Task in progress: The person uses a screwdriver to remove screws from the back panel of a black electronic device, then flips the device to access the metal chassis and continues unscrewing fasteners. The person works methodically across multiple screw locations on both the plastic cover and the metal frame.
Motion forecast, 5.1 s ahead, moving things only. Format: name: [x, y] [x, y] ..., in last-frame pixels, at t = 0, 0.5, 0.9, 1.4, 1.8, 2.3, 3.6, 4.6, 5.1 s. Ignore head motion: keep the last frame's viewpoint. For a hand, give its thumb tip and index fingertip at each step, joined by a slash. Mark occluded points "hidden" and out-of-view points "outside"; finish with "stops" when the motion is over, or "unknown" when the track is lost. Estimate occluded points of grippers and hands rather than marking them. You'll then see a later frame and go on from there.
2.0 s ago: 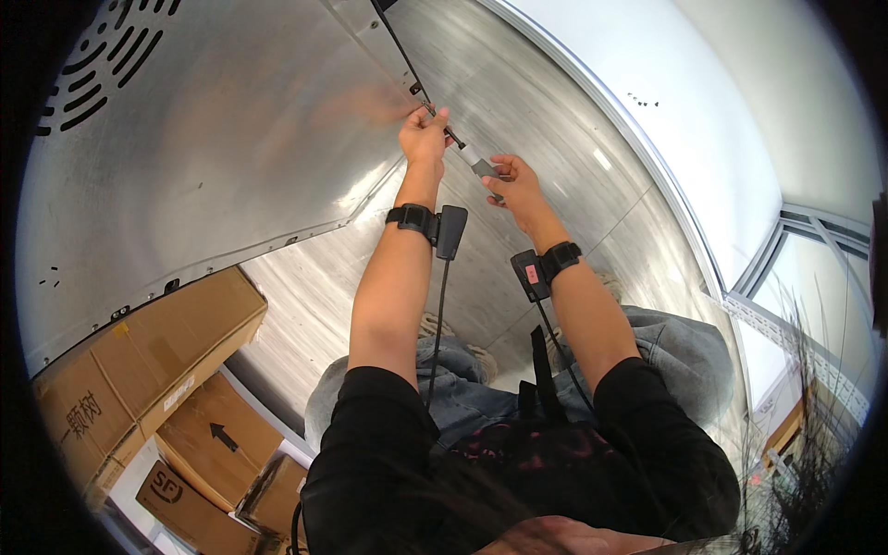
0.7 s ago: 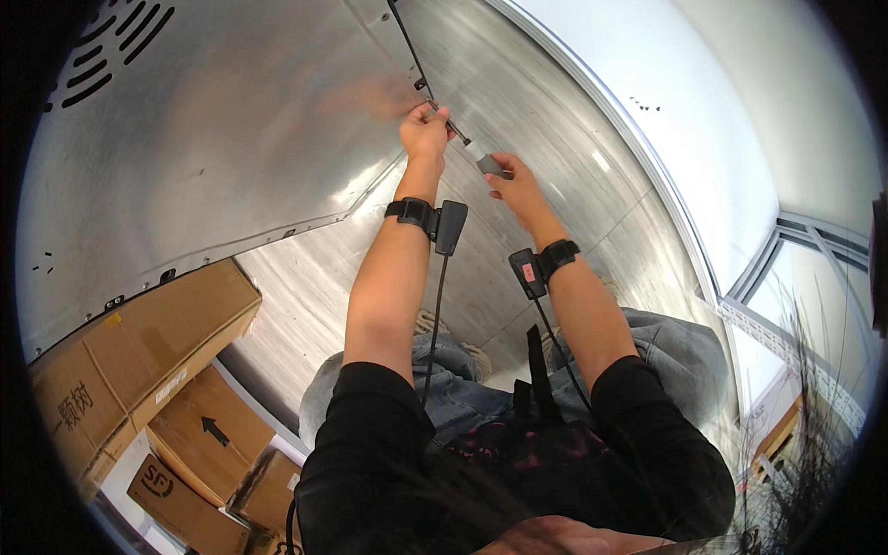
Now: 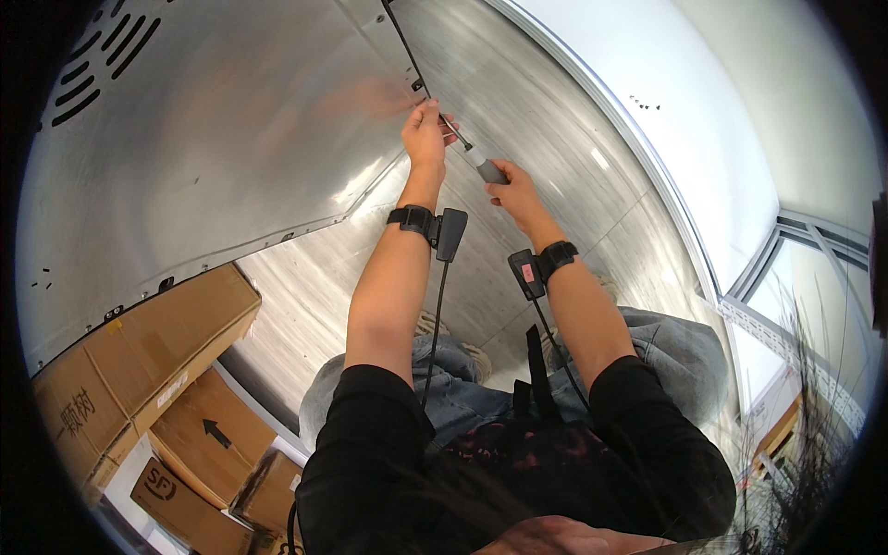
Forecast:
gray-handled screwdriver: [473, 153] [542, 157] [617, 182] [613, 203] [571, 173] [473, 172] [362, 262] [180, 389] [174, 390]
small metal screw: [429, 100] [533, 96] [628, 97] [630, 92] [628, 89] [628, 89] hidden hidden hidden
left hand: [433, 104]/[440, 103] [519, 92]/[524, 92] [612, 94]/[612, 97] [616, 88]/[613, 80] [543, 108]/[548, 111] [431, 129]/[443, 128] [246, 197]/[283, 182] [89, 285]/[100, 234] [88, 283]/[98, 228]
right hand: [486, 186]/[487, 166] [548, 191]/[548, 176] [614, 210]/[615, 201] [605, 229]/[605, 220] [570, 201]/[567, 193] [493, 193]/[494, 185] [413, 294]/[409, 263] [251, 474]/[242, 440] [249, 479]/[230, 452]

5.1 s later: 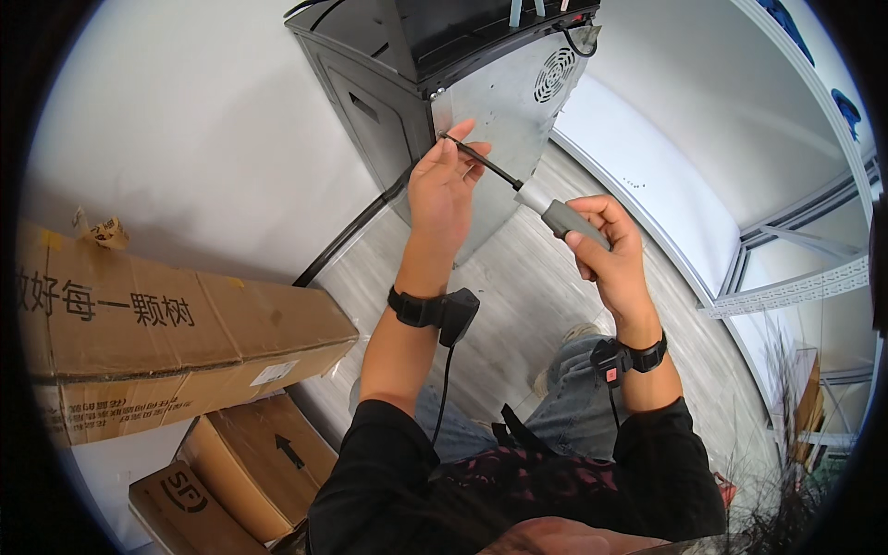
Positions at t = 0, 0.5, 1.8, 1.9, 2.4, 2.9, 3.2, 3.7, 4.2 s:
gray-handled screwdriver: [527, 193] [524, 190] [510, 204] stops
left hand: [446, 140]/[467, 124] [454, 137]/[473, 134] [474, 148]/[482, 163] [473, 148]/[482, 162] [468, 150]/[480, 158] [467, 147]/[473, 151] [464, 147]/[473, 147] [465, 148]/[469, 138] [460, 151]/[468, 132]
right hand: [569, 234]/[571, 208] [556, 247]/[563, 202] [547, 237]/[535, 210] [546, 235]/[531, 215] [519, 253]/[517, 220] [517, 249]/[517, 215] [526, 248]/[517, 220] [523, 251]/[521, 216] [520, 256]/[523, 216]

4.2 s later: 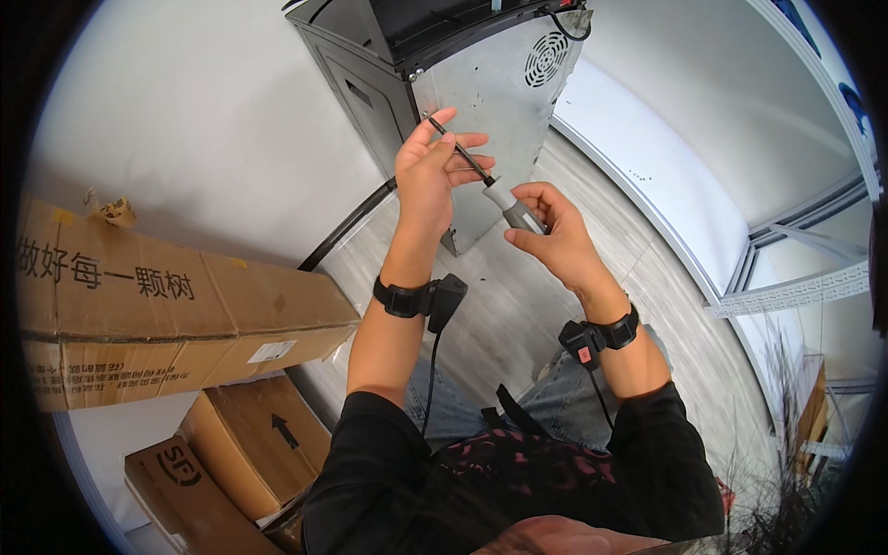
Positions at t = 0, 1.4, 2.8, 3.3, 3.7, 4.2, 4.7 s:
right hand: [507, 236]/[511, 196] [519, 224]/[512, 198] [520, 220]/[511, 196] [523, 216]/[510, 197] [530, 209]/[509, 197] [513, 223]/[507, 190] [506, 233]/[508, 188]

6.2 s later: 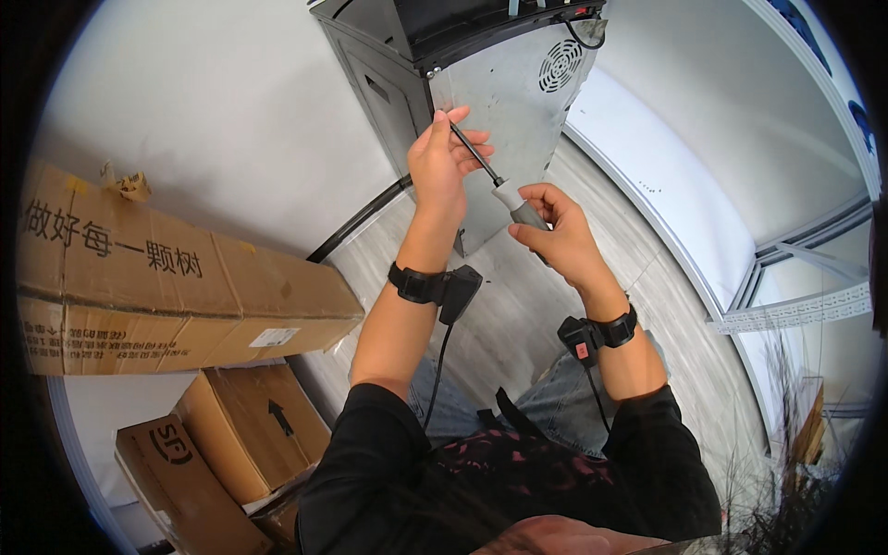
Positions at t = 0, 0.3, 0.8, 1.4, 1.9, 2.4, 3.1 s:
gray-handled screwdriver: [504, 190] [525, 201] [611, 217] [658, 182] [697, 201] [709, 222] [607, 169]
small metal screw: [441, 111] [457, 127] hidden hidden hidden hidden hidden
left hand: [441, 114]/[467, 115] [451, 125]/[475, 132] [557, 158]/[565, 174] [636, 184]/[641, 188] [651, 204]/[651, 203] [655, 202]/[654, 201] [584, 148]/[592, 146]
right hand: [513, 231]/[519, 201] [536, 239]/[538, 209] [614, 245]/[615, 228] [661, 196]/[658, 194] [696, 210]/[695, 210] [707, 232]/[708, 231] [624, 185]/[618, 178]

